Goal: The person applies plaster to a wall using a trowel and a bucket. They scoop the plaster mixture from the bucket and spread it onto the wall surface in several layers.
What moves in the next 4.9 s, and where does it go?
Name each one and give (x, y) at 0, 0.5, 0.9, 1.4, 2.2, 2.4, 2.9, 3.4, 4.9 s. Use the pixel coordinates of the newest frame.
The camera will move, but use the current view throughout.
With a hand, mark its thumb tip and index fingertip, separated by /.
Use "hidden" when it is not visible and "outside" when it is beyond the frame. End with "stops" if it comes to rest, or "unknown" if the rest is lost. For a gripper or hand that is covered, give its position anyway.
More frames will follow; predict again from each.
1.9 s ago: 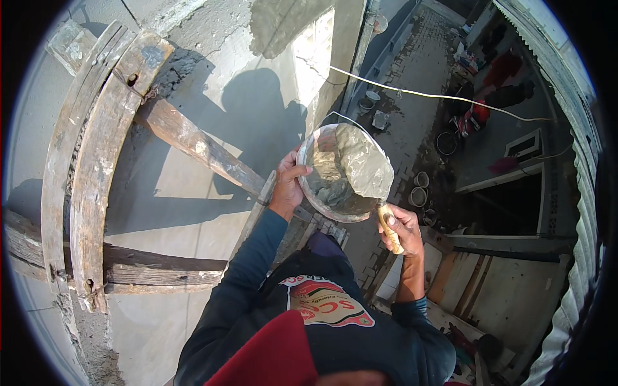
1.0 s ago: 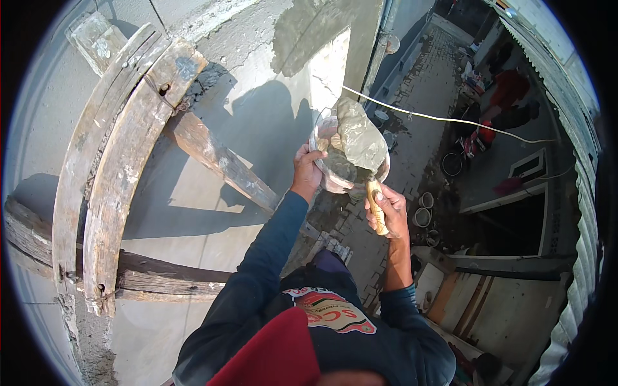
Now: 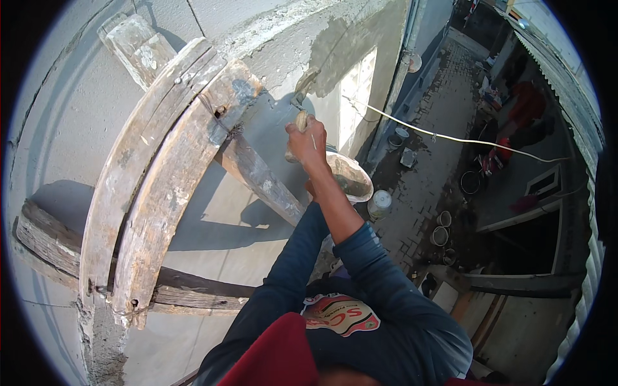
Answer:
small white plaster bucket: (346, 179) (338, 183) (345, 183) (334, 180) (316, 172) (323, 176) (319, 177) (323, 184) (329, 181)
wooden-handled trowel: (300, 108) (290, 102) (307, 103) (304, 75) (333, 77) (323, 72) (329, 71) (339, 50) (373, 59)
left hand: (333, 165)/(320, 159) (334, 171)/(323, 163) (337, 173)/(327, 165) (336, 166)/(325, 161) (325, 189)/(303, 188) (328, 189)/(307, 186) (327, 189)/(311, 189) (319, 193)/(307, 197) (322, 193)/(309, 200)
right hand: (288, 122)/(299, 122) (270, 116)/(288, 111) (298, 118)/(305, 106) (296, 93)/(309, 80) (322, 89)/(327, 79) (317, 84)/(330, 71) (329, 84)/(337, 75) (340, 61)/(345, 54) (371, 64)/(373, 58)

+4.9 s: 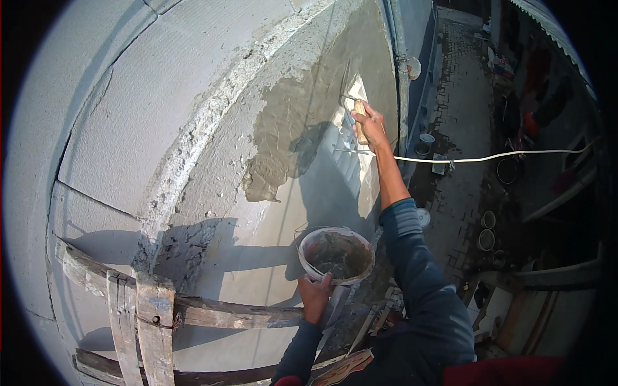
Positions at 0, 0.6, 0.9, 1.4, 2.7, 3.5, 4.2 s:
wooden-handled trowel: (351, 99) (356, 92) (340, 90) (318, 113) (361, 103) (332, 124) (343, 94)
right hand: (349, 109)/(352, 97) (350, 98)/(351, 98) (343, 100)/(343, 99) (323, 125)/(326, 122) (359, 107)/(359, 108) (335, 135)/(335, 128) (342, 100)/(344, 101)

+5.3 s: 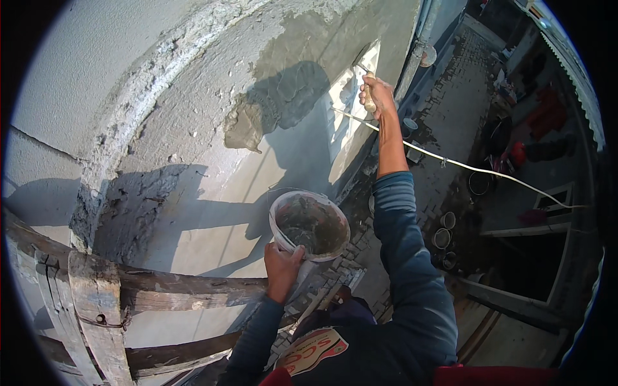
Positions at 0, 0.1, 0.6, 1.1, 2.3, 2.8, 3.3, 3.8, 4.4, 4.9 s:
wooden-handled trowel: (365, 70) (355, 66) (354, 70) (329, 95) (328, 78) (322, 77) (321, 98) (334, 71) (301, 103) (279, 133)
right hand: (363, 73)/(364, 75) (351, 69)/(353, 72) (351, 73)/(353, 75) (324, 104)/(327, 104) (322, 94)/(328, 93) (311, 92)/(317, 90) (311, 112)/(316, 110) (327, 84)/(331, 82) (290, 120)/(297, 117) (266, 149)/(275, 142)

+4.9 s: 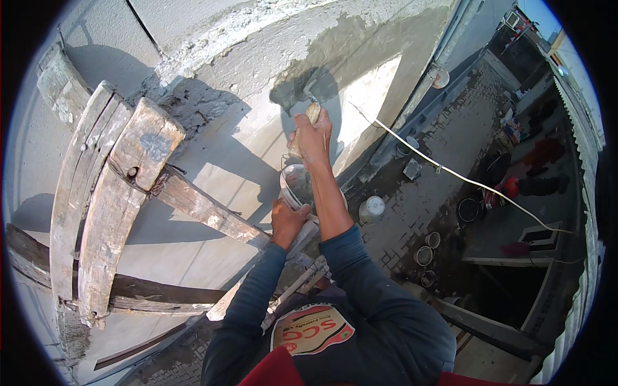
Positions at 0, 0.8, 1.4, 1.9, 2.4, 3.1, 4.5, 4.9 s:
small white plaster bucket: (307, 191) (303, 191) (319, 197) (314, 194) stops
wooden-handled trowel: (313, 102) (311, 105) (263, 125) (328, 145) (299, 121) (334, 96) (308, 120) (319, 108)
left hand: (305, 204)/(290, 201) (307, 202)/(288, 198) (308, 204)/(301, 187) (310, 202)/(290, 196) (308, 209)/(293, 200) (306, 211)/(293, 208) (304, 210)/(290, 212) (303, 210)/(287, 214)
right hand: (300, 112)/(307, 109) (296, 115)/(302, 110) (250, 123)/(254, 123) (333, 150)/(327, 151) (312, 130)/(313, 124) (334, 105)/(336, 103) (315, 136)/(316, 134) (319, 123)/(323, 123)

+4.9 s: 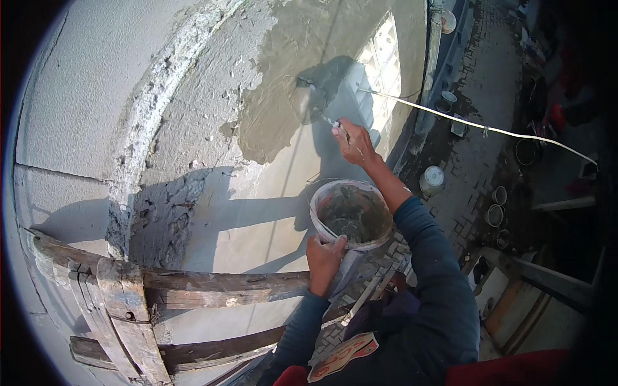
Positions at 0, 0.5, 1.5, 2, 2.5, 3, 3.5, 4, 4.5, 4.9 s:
small white plaster bucket: (351, 215) (349, 216) (354, 215) (353, 215) (350, 212) (355, 214) (353, 207) (376, 203) (368, 306) (364, 322)
wooden-handled trowel: (324, 116) (302, 153) (360, 80) (359, 103) (344, 107) (329, 134) (445, 228) (459, 266) (478, 301) (469, 295)
left hand: (344, 234)/(330, 241) (339, 234)/(329, 239) (346, 231)/(336, 237) (348, 231)/(337, 237) (346, 228)/(336, 230) (348, 226)/(334, 223) (348, 216)/(329, 202) (353, 200)/(340, 191) (327, 294)/(324, 265) (318, 322)/(319, 297)
right hand: (330, 134)/(336, 131) (326, 151)/(325, 163) (364, 75)/(360, 89) (362, 96)/(354, 113) (352, 98)/(340, 115) (338, 124)/(325, 148) (455, 239)/(444, 236) (451, 283)/(454, 277) (459, 334)/(472, 313) (453, 330)/(460, 316)

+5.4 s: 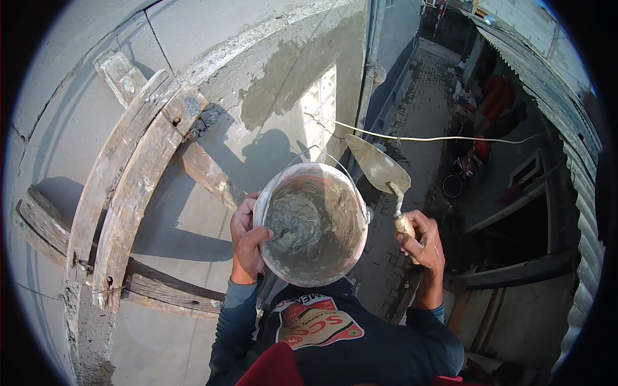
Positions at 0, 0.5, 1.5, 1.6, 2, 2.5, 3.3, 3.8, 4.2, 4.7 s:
small white plaster bucket: (311, 225) (323, 222) (334, 232) (334, 232) (339, 214) (342, 226) (336, 218) (335, 225) (356, 227) (372, 224)
wooden-handled trowel: (395, 196) (395, 215) (398, 209) (396, 209) (405, 201) (401, 213) (400, 188) (398, 179) (417, 172) (422, 192)
left hand: (266, 231)/(267, 207) (278, 225)/(280, 201) (301, 223)/(303, 207) (303, 222)/(305, 208) (307, 210)/(305, 196) (316, 215)/(317, 203) (298, 215)/(297, 199) (294, 220)/(295, 209) (315, 229)/(315, 224) (294, 232)/(291, 213)
right hand: (403, 234)/(402, 222) (398, 243)/(404, 226) (397, 243)/(401, 234) (397, 240)/(402, 231) (394, 231)/(400, 223) (399, 244)/(402, 235) (394, 216)/(388, 212) (393, 213)/(392, 205) (407, 209)/(410, 196) (399, 220)/(407, 215)

